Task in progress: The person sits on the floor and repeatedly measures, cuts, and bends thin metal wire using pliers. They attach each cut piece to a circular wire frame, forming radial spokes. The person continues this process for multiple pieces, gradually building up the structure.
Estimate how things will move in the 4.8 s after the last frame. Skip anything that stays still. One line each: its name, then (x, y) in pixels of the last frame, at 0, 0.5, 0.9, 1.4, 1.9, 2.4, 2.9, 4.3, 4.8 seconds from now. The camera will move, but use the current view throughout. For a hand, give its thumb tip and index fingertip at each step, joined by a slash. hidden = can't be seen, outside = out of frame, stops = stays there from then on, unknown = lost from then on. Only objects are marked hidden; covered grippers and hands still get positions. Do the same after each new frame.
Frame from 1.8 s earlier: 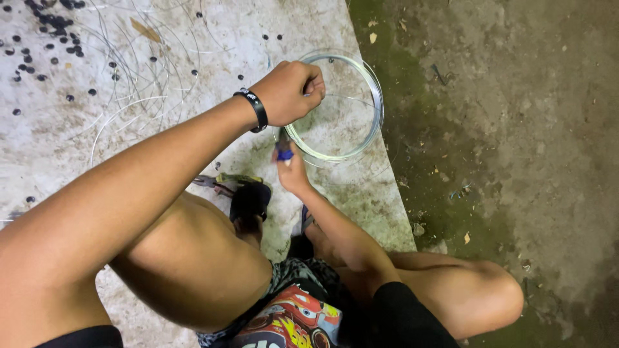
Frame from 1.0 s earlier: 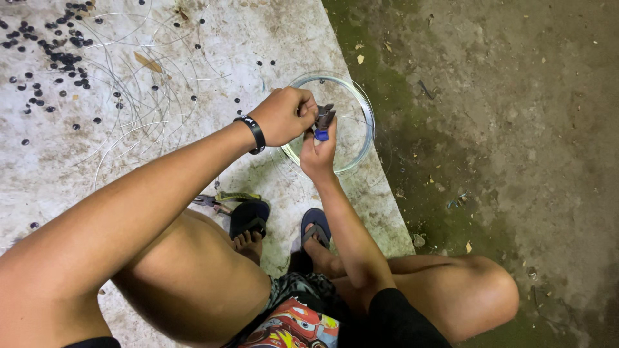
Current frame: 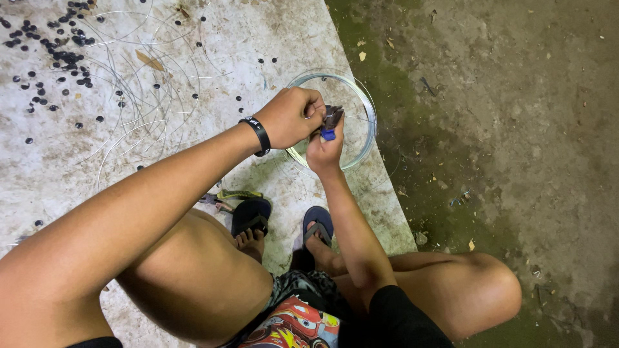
blue-handled cutting pliers: (330, 126) (331, 129) (329, 128) (325, 122) (315, 119) (309, 126) (310, 126) (277, 187) (277, 187)
thin metal wire piece: (324, 115) (325, 117) (321, 111) (301, 83) (306, 81) (316, 107) (317, 108) (295, 84) (337, 110)
left hand: (319, 117)/(315, 115) (321, 119)/(318, 118) (316, 115)/(314, 115) (300, 88)/(294, 81) (299, 92)/(305, 85) (311, 111)/(310, 107) (312, 110)/(309, 109) (289, 89)/(286, 92) (276, 79)/(274, 80)
right hand: (316, 123)/(319, 104) (310, 117)/(315, 109) (311, 118)/(315, 107) (306, 117)/(310, 113) (300, 119)/(306, 120) (293, 128)/(302, 112) (292, 129)/(304, 111) (337, 112)/(352, 84) (347, 117)/(343, 116)

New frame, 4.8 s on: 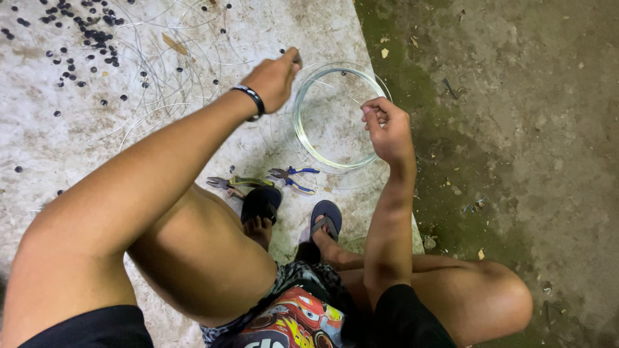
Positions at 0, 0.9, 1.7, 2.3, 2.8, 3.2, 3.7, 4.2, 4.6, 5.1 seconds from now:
blue-handled cutting pliers: (289, 176) (289, 176) (286, 175) (254, 170) stops
thin metal wire piece: (356, 102) (343, 102) (320, 83) (321, 82) (324, 83) (368, 79) (394, 57) (363, 58) (356, 62) (354, 64)
left hand: (297, 67)/(295, 68) (316, 95)/(310, 93) (312, 78)/(307, 77) (313, 78)/(307, 77) (312, 79)/(308, 78) (336, 61)/(328, 58) (326, 21)/(340, 34) (343, 40)/(346, 39) (341, 34)/(341, 35) (339, 30)/(333, 13)
right hand: (366, 110)/(362, 109) (365, 111)/(362, 111) (286, 187)/(289, 173) (251, 187)/(252, 169) (334, 91)/(339, 67) (387, 92)/(377, 99) (401, 73)/(388, 75) (374, 88)/(363, 82) (362, 90)/(356, 79) (358, 93)/(348, 82)

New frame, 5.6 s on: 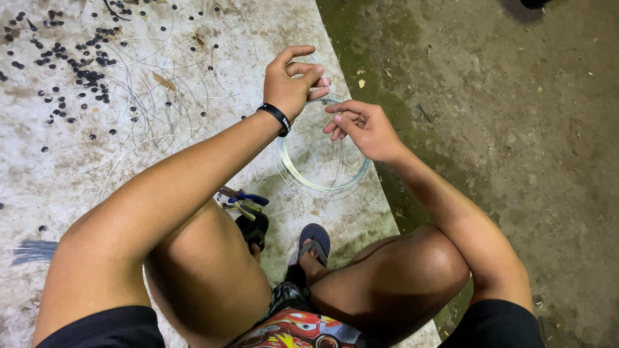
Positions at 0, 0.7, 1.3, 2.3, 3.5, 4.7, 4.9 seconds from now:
thin metal wire piece: (333, 98) (338, 101) (339, 102) (341, 103) (343, 107) (342, 99) (337, 92)
left hand: (319, 70)/(314, 50) (331, 73)/(324, 52) (331, 73)/(330, 69) (336, 84)/(327, 51) (339, 90)/(336, 78) (338, 77)/(336, 68) (324, 58)/(322, 50)
right hand: (337, 118)/(327, 112) (342, 111)/(331, 108) (341, 114)/(333, 115) (342, 116)/(335, 116) (344, 120)/(337, 120) stops

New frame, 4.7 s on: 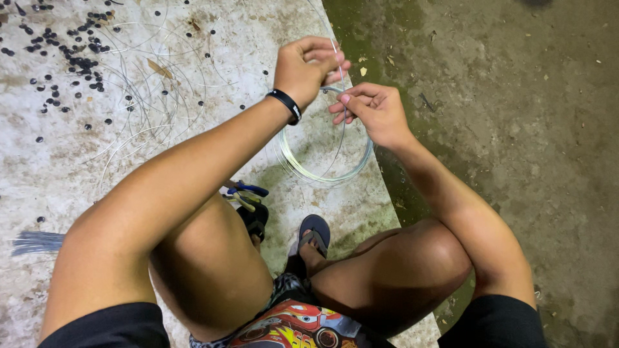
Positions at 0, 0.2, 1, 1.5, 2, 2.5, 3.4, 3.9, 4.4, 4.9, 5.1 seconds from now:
blue-handled cutting pliers: (245, 189) (245, 189) (245, 189) (245, 189) (245, 189) (245, 189) (245, 189) (245, 189) (244, 177) (244, 166) (269, 166)
thin metal wire piece: (342, 80) (336, 72) (333, 72) (342, 80) (338, 71) (342, 78) (328, 123) (242, 89) (228, 86) (225, 92) (233, 97)
left hand: (338, 56)/(335, 47) (323, 36)/(320, 27) (319, 36)/(317, 28) (337, 65)/(336, 60) (330, 45)/(327, 42) (344, 82)/(339, 81) (325, 124)/(314, 123) (304, 128)/(302, 130) (291, 126)/(295, 126) (282, 124)/(283, 127) (292, 128)/(287, 131)
right hand: (344, 97)/(337, 98) (345, 100)/(338, 103) (342, 101)/(335, 103) (345, 98)/(340, 99) (346, 95)/(339, 99) (346, 94)/(339, 95) (334, 136)/(330, 137) (292, 216)/(284, 205) (216, 197)/(221, 174) (236, 170)/(239, 154) (260, 165)/(262, 157)

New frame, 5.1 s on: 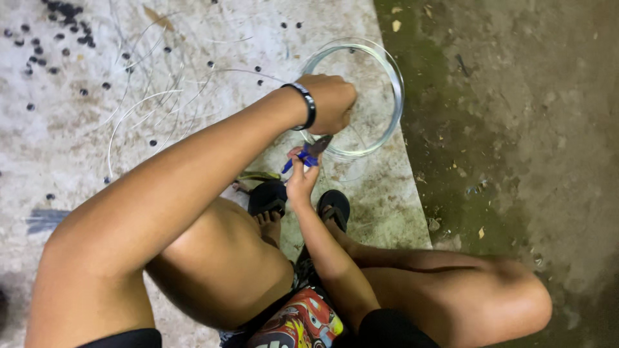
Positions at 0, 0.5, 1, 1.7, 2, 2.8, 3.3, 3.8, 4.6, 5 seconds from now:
blue-handled cutting pliers: (308, 155) (353, 155) (384, 159) (384, 161) (384, 161) (386, 167) (380, 160) (365, 152) (368, 130) (303, 178)
thin metal wire piece: (271, 77) (289, 105) (382, 147) (388, 151) (388, 151) (388, 154) (391, 124) (384, 124) (373, 138) (378, 125)
left hand: (340, 116)/(331, 118) (367, 131)/(358, 131) (381, 144)/(370, 143) (383, 150)/(374, 149) (383, 149)/(376, 149) (386, 155)/(378, 150) (381, 132)/(382, 124) (368, 138)/(382, 117) (358, 147)/(367, 133) (358, 129)/(378, 118)
right hand: (294, 149)/(296, 141) (332, 149)/(345, 139) (361, 149)/(387, 133) (361, 149)/(385, 132) (361, 149)/(386, 132) (365, 147)/(374, 136) (363, 144)/(365, 141) (346, 147)/(349, 141) (333, 146)/(348, 131) (292, 174)/(306, 161)

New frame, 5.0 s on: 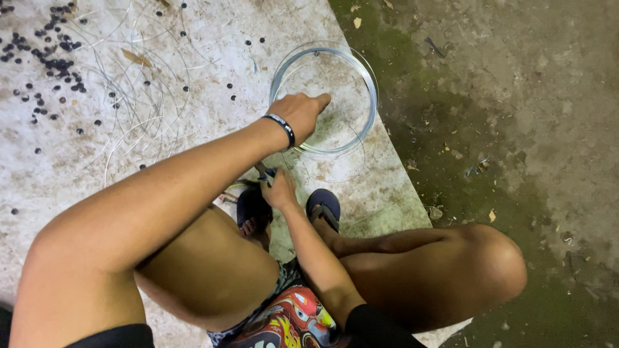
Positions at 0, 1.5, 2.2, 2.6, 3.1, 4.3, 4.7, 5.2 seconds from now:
thin metal wire piece: (324, 108) (332, 117) (292, 99) (302, 110) (297, 118) (311, 114) (316, 112) (318, 114)
left hand: (304, 116)/(324, 103) (217, 53)/(212, 43) (296, 81)/(303, 83) (305, 102)/(307, 98) (306, 106)/(318, 84) (319, 101)/(329, 85) (321, 102)/(326, 89) (322, 106)/(327, 93)
right hand: (258, 172)/(271, 157) (335, 130)/(329, 128) (295, 130)/(290, 123) (293, 131)/(292, 125) (291, 133)/(289, 128) (306, 131)/(310, 119) (311, 132)/(319, 113) (316, 129)/(315, 123)

